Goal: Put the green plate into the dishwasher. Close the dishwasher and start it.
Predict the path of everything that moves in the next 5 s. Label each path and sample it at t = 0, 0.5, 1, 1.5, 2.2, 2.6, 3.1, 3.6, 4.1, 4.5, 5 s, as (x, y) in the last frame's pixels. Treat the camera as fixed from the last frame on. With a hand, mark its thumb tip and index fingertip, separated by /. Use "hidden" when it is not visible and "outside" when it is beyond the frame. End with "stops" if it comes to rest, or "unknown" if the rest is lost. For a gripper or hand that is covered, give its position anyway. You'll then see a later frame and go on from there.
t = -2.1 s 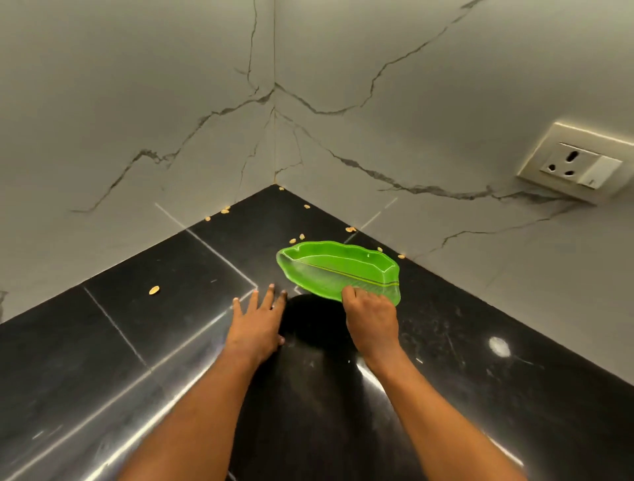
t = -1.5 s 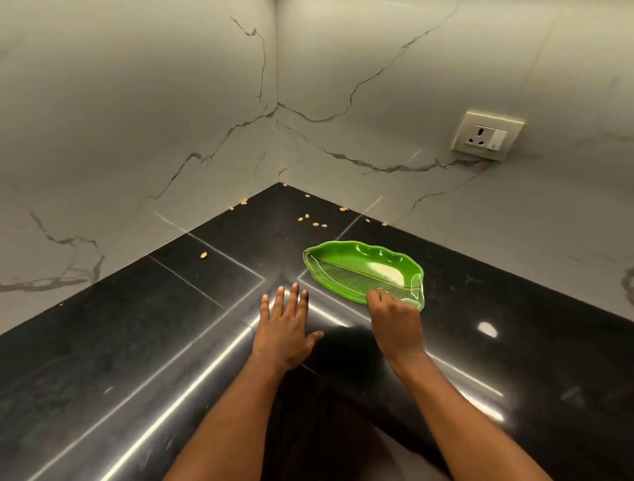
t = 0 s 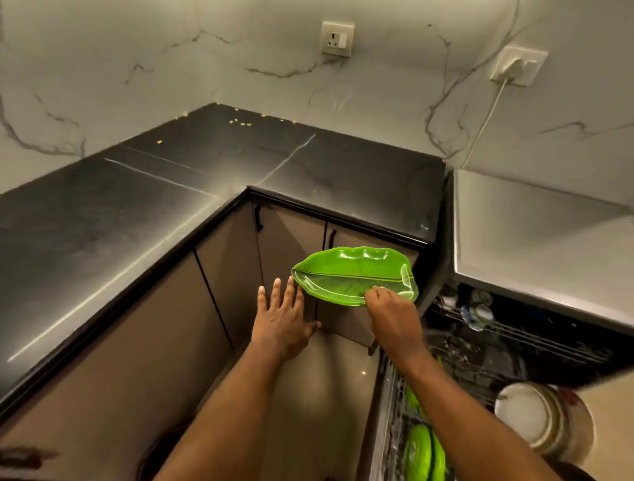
green leaf-shaped plate: (355, 275) (444, 346) (452, 387) (457, 394) (447, 382) (445, 386) (445, 387) stops
left hand: (318, 316)/(299, 279) (412, 368)/(393, 329) (438, 392)/(428, 362) (421, 402)/(416, 378) (416, 402)/(410, 382) (412, 406)/(408, 383) (411, 402)/(412, 380) (431, 425)/(430, 399) outside/(452, 453) outside outside
right hand: (382, 316)/(374, 309) (472, 409)/(471, 390) (478, 420)/(477, 410) (466, 405)/(469, 406) (456, 385)/(455, 388) (451, 389)/(452, 390) (452, 383)/(453, 390) (460, 427)/(466, 412) outside/(496, 459) outside outside

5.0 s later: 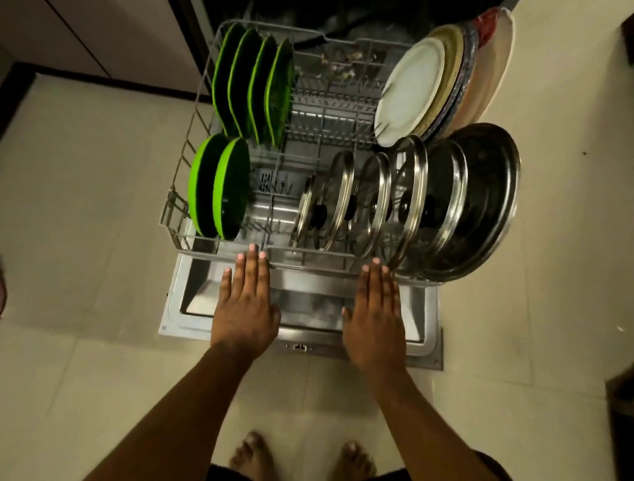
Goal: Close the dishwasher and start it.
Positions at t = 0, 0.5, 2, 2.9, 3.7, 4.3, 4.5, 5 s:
green leaf-shaped plate: (280, 95) (288, 53) outside outside hidden hidden hidden hidden
lower wire dishwasher rack: (325, 164) (326, 135) (343, 51) (339, 24) (339, 36) stops
left hand: (277, 296)/(256, 250) (295, 222)/(270, 180) (312, 111)/(298, 56) (313, 86)/(304, 28) (301, 167)/(305, 132) (299, 242)/(296, 200) (295, 281)/(288, 237) (265, 374)/(258, 325)
right hand: (345, 309)/(370, 267) (359, 227)/(376, 195) (358, 123)/(382, 67) (362, 94)/(384, 38) (341, 168)/(357, 127) (340, 241)/(361, 201) (345, 276)/(367, 236) (330, 372)/(356, 332)

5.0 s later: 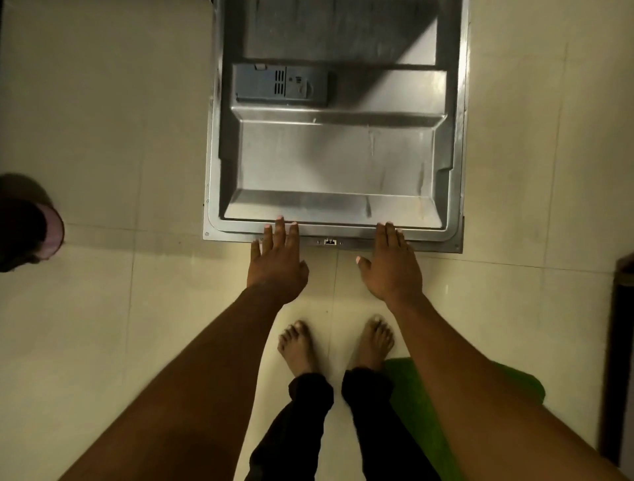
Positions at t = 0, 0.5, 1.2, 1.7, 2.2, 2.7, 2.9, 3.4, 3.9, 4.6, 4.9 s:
stainless steel dishwasher door: (339, 104) (339, 104) (341, 103) (362, 25) outside outside outside outside outside outside outside
left hand: (305, 259)/(293, 219) (271, 235)/(279, 249) (251, 234)/(286, 242) (283, 168)/(243, 151) outside unknown
right hand: (361, 254)/(382, 220) (372, 267)/(362, 259) (370, 268)/(369, 246) (442, 180)/(479, 145) outside unknown

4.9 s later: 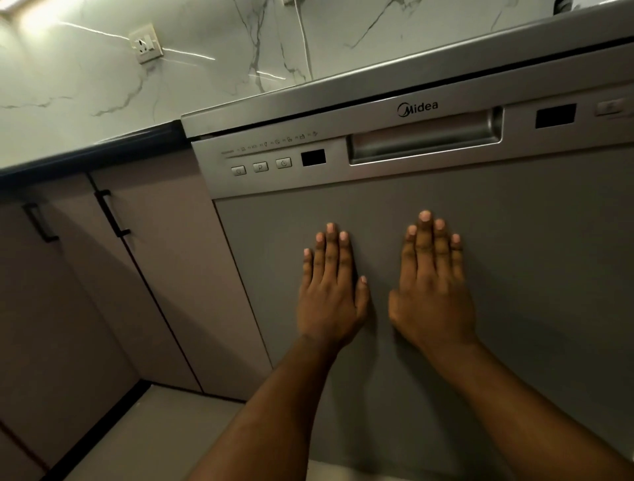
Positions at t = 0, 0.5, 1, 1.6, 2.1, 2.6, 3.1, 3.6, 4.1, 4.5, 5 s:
left hand: (361, 276)/(338, 232) (317, 231)/(249, 177) (308, 236)/(233, 172) (296, 232)/(236, 169) (305, 252)/(245, 181) (304, 258)/(248, 193) (303, 256)/(247, 194) (303, 271)/(245, 215) (262, 260)/(225, 206) (250, 203)/(207, 151) unknown
right hand: (399, 275)/(420, 227) (404, 304)/(419, 238) (326, 272)/(308, 213) (320, 282)/(314, 216) (314, 283)/(314, 214) (315, 287)/(313, 217) (318, 288)/(314, 216) (318, 282)/(316, 217) (322, 266)/(323, 194) (298, 214)/(326, 141) unknown

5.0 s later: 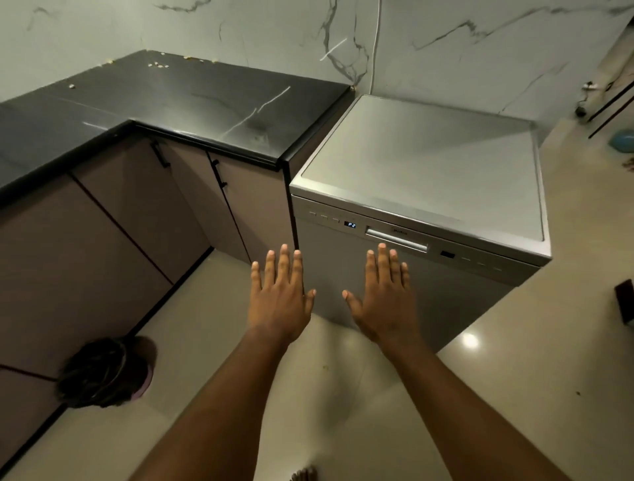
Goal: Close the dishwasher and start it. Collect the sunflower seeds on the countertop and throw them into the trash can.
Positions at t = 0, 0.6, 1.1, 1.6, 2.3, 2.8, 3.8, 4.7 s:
bunch of sunflower seeds: (158, 64) (158, 64) (158, 64) (158, 64) (158, 64) (158, 64) (158, 64) (169, 74)
left hand: (314, 283)/(295, 245) (232, 230)/(202, 190) (127, 131)/(97, 94) (82, 109)/(57, 80) (71, 80)/(47, 61) (71, 71)/(55, 58) (130, 71)/(125, 67) (147, 62)/(147, 61)
right hand: (345, 286)/(374, 246) (270, 228)/(293, 173) (172, 122)/(195, 74) (112, 95)/(129, 57) (103, 71)/(113, 47) (103, 68)/(116, 50) (135, 68)/(151, 60) (189, 60)/(201, 55)

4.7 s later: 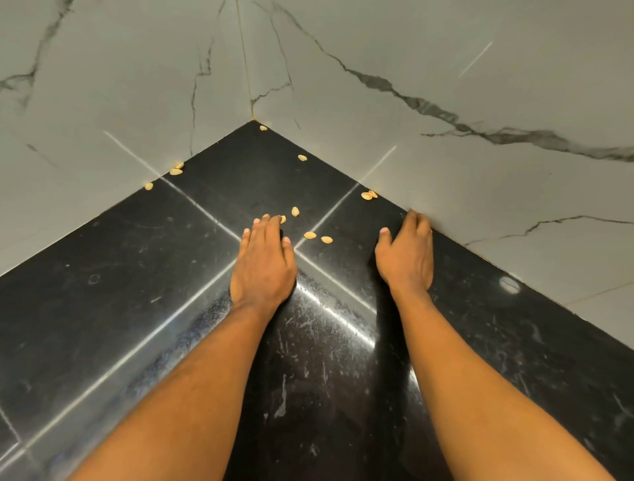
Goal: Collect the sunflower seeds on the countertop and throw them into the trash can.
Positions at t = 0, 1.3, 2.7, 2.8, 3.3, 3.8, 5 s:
bunch of sunflower seeds: (310, 220) (297, 216) (286, 223) (286, 240) (291, 256) (274, 258) outside
left hand: (282, 236)/(278, 216) (189, 197)/(163, 181) (273, 210)/(280, 197) (275, 230)/(283, 215) (235, 235)/(241, 221) (255, 246)/(261, 225) outside
right hand: (386, 227)/(416, 210) (304, 170)/(307, 156) (278, 208)/(273, 215) (282, 228)/(276, 235) (293, 195)/(287, 185) (272, 242)/(265, 232) outside

